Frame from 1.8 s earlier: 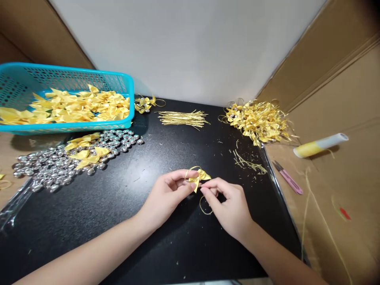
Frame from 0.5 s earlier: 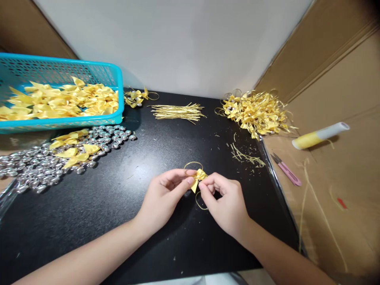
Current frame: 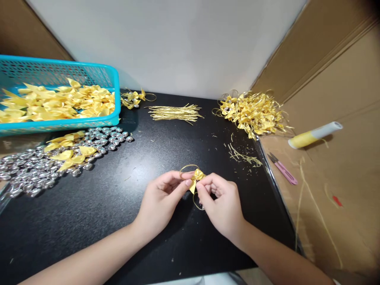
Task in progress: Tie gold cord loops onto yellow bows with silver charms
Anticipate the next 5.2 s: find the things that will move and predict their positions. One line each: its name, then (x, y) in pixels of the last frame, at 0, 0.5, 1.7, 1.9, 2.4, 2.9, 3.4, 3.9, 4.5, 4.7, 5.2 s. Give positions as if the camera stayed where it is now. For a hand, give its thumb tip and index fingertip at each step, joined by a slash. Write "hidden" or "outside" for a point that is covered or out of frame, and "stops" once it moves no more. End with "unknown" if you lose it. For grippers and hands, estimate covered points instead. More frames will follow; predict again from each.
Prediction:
left hand: (193, 182)/(193, 181) (191, 176)/(187, 177) (193, 181)/(185, 179) (193, 181)/(185, 177) (191, 182)/(189, 183) stops

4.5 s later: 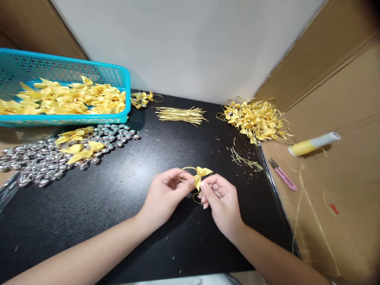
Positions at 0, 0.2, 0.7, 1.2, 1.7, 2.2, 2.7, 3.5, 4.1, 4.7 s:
left hand: (198, 182)/(194, 187) (198, 182)/(193, 186) (198, 183)/(193, 184) (194, 183)/(194, 184) (191, 181)/(193, 184) (190, 178)/(190, 183) (191, 181)/(192, 186) (193, 181)/(192, 185) (191, 182)/(193, 182) (191, 178)/(193, 182)

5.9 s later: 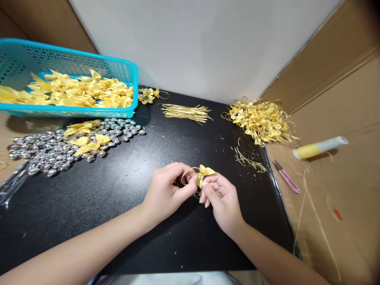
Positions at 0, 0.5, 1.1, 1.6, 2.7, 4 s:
yellow ribbon bow with silver charm: (204, 173) (204, 173) (204, 174) (204, 175) (201, 174) (198, 181)
thin gold cord: (195, 194) (196, 194) (195, 193) (197, 193) (215, 189) (216, 188)
left hand: (193, 178)/(193, 183) (195, 177)/(194, 184) (200, 177)/(199, 176) (203, 181)/(201, 180) (200, 181)/(197, 173) (200, 184)/(196, 181)
right hand: (202, 182)/(203, 188) (202, 182)/(203, 187) (202, 182)/(203, 187) (203, 182)/(203, 188) (206, 183)/(202, 177) (205, 179)/(200, 185)

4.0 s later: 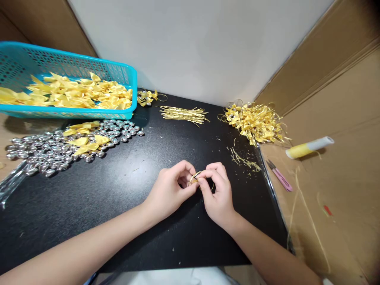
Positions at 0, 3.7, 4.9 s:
thin gold cord: (213, 186) (244, 178) (216, 154)
left hand: (197, 182)/(193, 180) (198, 181)/(198, 183) (197, 183)/(201, 183)

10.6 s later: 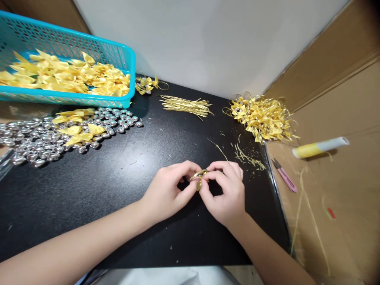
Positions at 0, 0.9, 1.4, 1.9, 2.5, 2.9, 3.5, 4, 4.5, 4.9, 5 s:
yellow ribbon bow with silver charm: (199, 178) (198, 179) (198, 181) (198, 179) (199, 178) (198, 178) (197, 182) (198, 177) (194, 169) (188, 158) (189, 159)
thin gold cord: (221, 151) (222, 151) (221, 152) (221, 152) (221, 152) (222, 152) (220, 151) (199, 191) (202, 185) (192, 173) (193, 174)
left hand: (198, 180)/(201, 179) (201, 183)/(199, 173) (200, 180)/(195, 169) (198, 184)/(197, 177) (197, 180)/(192, 171) (197, 181)/(193, 174) (197, 182)/(191, 172) (195, 178)/(188, 169) (191, 172)/(183, 163) (184, 161)/(176, 154) (185, 163)/(177, 157)
right hand: (206, 178)/(204, 184) (205, 179)/(203, 186) (204, 179)/(203, 182) (205, 180)/(203, 186) (205, 182)/(203, 183) (206, 178)/(202, 184) (204, 188)/(201, 192) (201, 201)/(203, 200) (207, 202)/(222, 206) (216, 180)/(227, 189) (206, 184)/(209, 187)

